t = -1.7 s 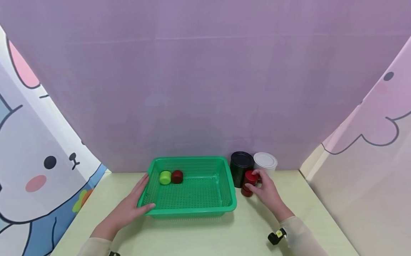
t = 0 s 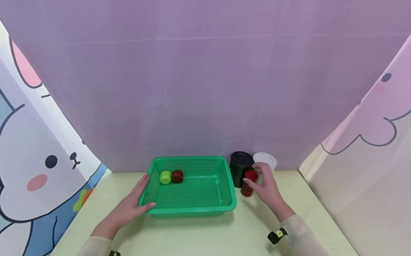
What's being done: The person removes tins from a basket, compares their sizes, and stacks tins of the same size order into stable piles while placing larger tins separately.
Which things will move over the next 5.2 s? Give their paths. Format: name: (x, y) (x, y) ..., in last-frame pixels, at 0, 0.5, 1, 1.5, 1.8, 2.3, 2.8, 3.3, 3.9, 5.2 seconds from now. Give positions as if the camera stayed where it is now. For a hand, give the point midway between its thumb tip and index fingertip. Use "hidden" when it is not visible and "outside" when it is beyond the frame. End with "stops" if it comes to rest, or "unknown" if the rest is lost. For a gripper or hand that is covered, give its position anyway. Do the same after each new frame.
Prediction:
right hand: (248, 174) (233, 170) (213, 168) (197, 169) (189, 168) (180, 170) (177, 172) (176, 176) (177, 180) (178, 183)

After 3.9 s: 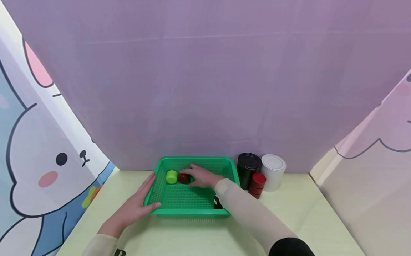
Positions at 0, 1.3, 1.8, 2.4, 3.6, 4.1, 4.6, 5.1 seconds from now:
small red-lidded tin: (184, 178) (188, 181) (187, 178) (190, 165) (202, 176) (214, 178) (227, 177) (241, 175)
right hand: (182, 180) (183, 184) (182, 181) (184, 168) (197, 178) (209, 179) (223, 178) (238, 174)

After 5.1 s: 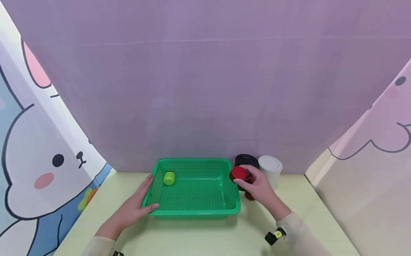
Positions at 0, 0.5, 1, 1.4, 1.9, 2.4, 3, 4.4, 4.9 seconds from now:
small red-lidded tin: (238, 175) (251, 173) (256, 173) stops
right hand: (235, 175) (247, 172) (252, 173) (255, 173) (257, 173) (256, 173) (257, 174) (246, 170) (215, 172)

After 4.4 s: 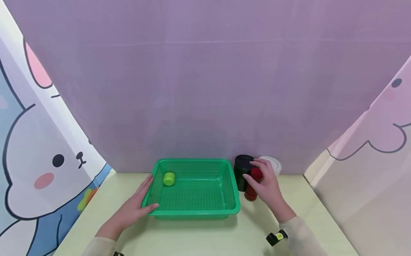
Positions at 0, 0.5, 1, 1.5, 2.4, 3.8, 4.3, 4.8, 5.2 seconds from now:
small lime green tin: (169, 179) (169, 179) (169, 179) (169, 179) (169, 179) (170, 180) (178, 183) stops
right hand: (246, 170) (215, 172) (196, 171) (185, 167) (173, 173) (168, 182) (171, 187) stops

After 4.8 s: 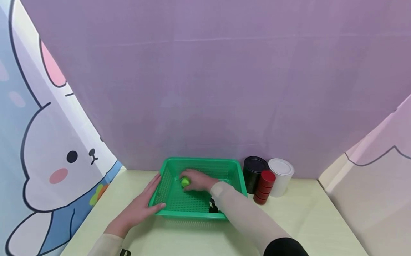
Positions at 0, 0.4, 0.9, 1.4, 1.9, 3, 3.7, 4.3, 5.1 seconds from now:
small lime green tin: (186, 182) (186, 183) (186, 177) (188, 169) (191, 166) (205, 169) (216, 179) (234, 176) (257, 171)
right hand: (179, 186) (180, 185) (180, 180) (180, 171) (181, 168) (196, 171) (207, 181) (226, 176) (251, 172)

